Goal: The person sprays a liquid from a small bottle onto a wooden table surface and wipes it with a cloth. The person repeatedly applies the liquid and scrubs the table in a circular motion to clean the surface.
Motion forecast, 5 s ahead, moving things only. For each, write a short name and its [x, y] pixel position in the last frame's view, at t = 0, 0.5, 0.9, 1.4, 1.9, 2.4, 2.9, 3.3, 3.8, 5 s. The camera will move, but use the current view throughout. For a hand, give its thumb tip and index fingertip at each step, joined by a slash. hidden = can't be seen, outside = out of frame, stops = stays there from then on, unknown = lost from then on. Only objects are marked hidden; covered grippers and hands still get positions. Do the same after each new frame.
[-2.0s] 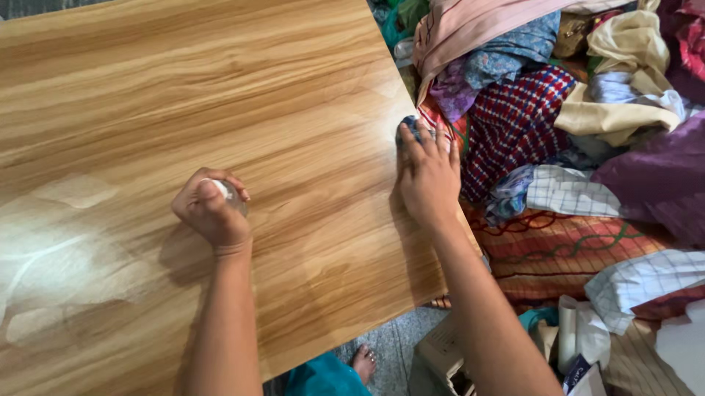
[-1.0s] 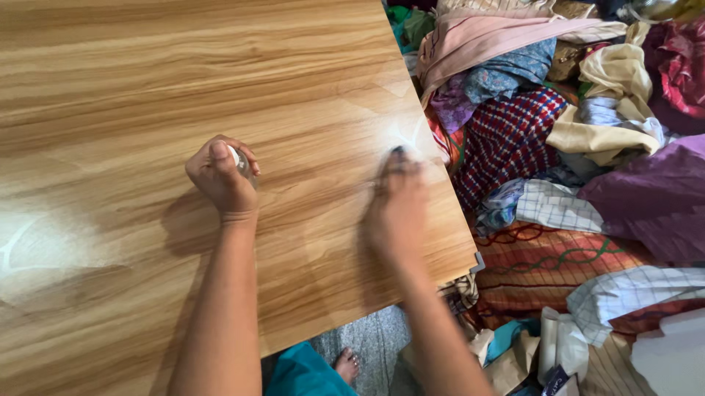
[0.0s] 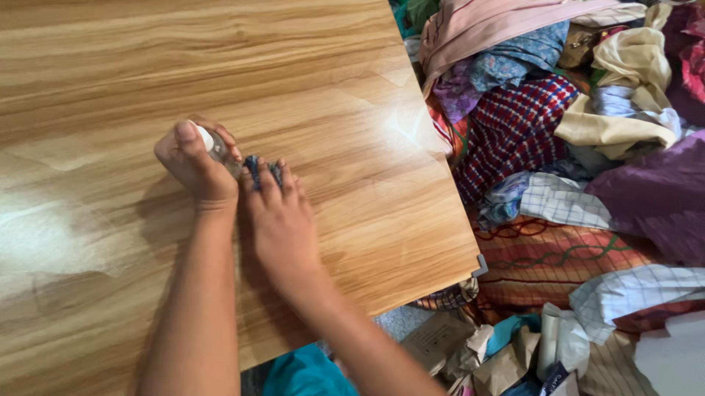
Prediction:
small clear spray bottle with white nozzle: [216, 146] [164, 147] [159, 143] [144, 148] [156, 150] [149, 150] [118, 159] [96, 160] [85, 148] [161, 146]
small dark blue patterned wiping cloth: [262, 173] [382, 109] [261, 89] [385, 99] [301, 48] [293, 125] [301, 51] [275, 88] [294, 31] [392, 101]
left hand: [184, 125]/[216, 136] [124, 125]/[167, 135] [113, 120]/[162, 130] [103, 131]/[152, 137] [104, 129]/[157, 136] [95, 128]/[151, 135] [56, 143]/[116, 149] [32, 138]/[101, 151] [18, 127]/[90, 142] [106, 120]/[158, 133]
right hand: [258, 209]/[250, 169] [355, 138]/[374, 97] [262, 141]/[252, 83] [368, 126]/[381, 89] [300, 75]/[300, 41] [279, 175]/[296, 141] [294, 84]/[289, 45] [254, 132]/[268, 86] [284, 78]/[286, 24] [379, 129]/[383, 92]

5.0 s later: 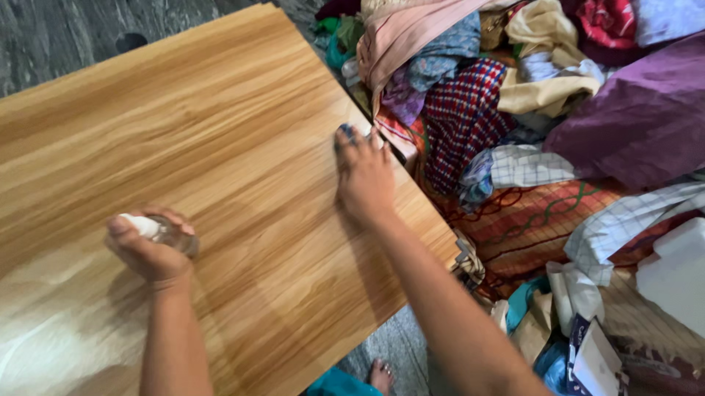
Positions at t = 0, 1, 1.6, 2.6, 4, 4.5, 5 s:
small clear spray bottle with white nozzle: [161, 231] [234, 283] [238, 260] [422, 246] [242, 281] stops
small dark blue patterned wiping cloth: [349, 135] [379, 132] [317, 222] [298, 244] [386, 196] [426, 190] [303, 307]
left hand: [110, 223]/[155, 220] [202, 291]/[240, 266] [212, 264]/[248, 251] [453, 239]/[420, 278] [209, 293]/[249, 275] [208, 289]/[247, 267] [207, 287]/[245, 270]
right hand: [345, 162]/[339, 130] [375, 156]/[370, 129] [321, 257]/[308, 223] [293, 286]/[285, 241] [390, 232]/[379, 216] [430, 222]/[419, 192] [315, 349]/[292, 314]

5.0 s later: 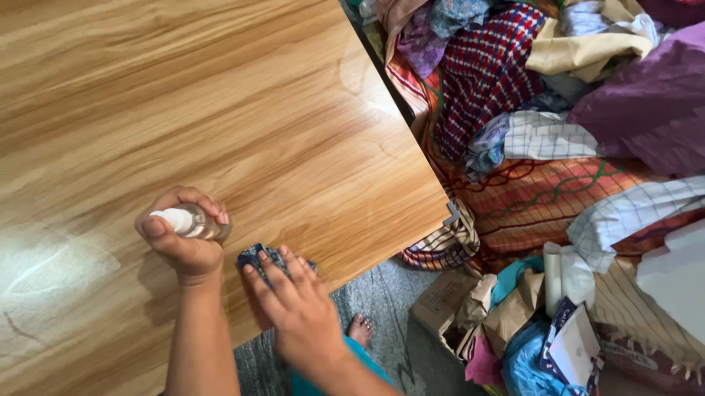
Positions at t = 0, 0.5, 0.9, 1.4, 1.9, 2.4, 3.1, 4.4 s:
small clear spray bottle with white nozzle: [192, 221] [202, 213] [194, 223] [206, 226] [182, 221] [185, 219] [200, 224] [183, 211]
small dark blue patterned wiping cloth: [264, 261] [425, 172] [272, 270] [425, 191] [361, 217] [243, 213] [410, 213] [270, 105]
left hand: [150, 224]/[206, 214] [156, 213]/[205, 202] [141, 236]/[203, 223] [159, 235]/[213, 226] [125, 226]/[193, 219] [143, 220]/[204, 209] [175, 221]/[227, 220] [141, 210]/[196, 196]
right hand: [273, 305]/[251, 267] [412, 205]/[413, 171] [283, 313]/[268, 277] [413, 232]/[418, 192] [354, 249]/[347, 248] [236, 260]/[236, 212] [386, 232]/[406, 200] [259, 144]/[261, 101]

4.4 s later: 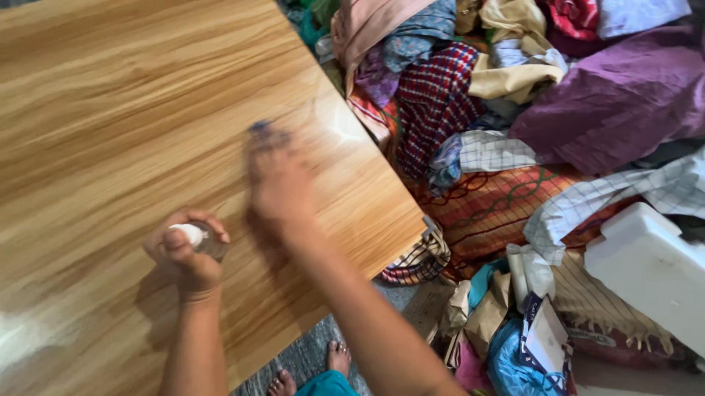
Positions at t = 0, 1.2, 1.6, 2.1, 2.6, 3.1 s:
small clear spray bottle with white nozzle: [202, 238] [149, 260] [158, 255] [162, 263] [173, 256] [187, 296]
small dark blue patterned wiping cloth: [266, 135] [265, 268] [232, 194] [374, 215] [260, 325] [363, 173]
left hand: [170, 239]/[207, 223] [98, 269]/[160, 253] [108, 267]/[169, 251] [116, 272]/[165, 259] [125, 259]/[178, 248] [144, 316]/[193, 287]
right hand: [258, 171]/[256, 132] [275, 311]/[249, 268] [232, 248]/[222, 196] [376, 245]/[366, 215] [273, 372]/[247, 328] [345, 211]/[355, 170]

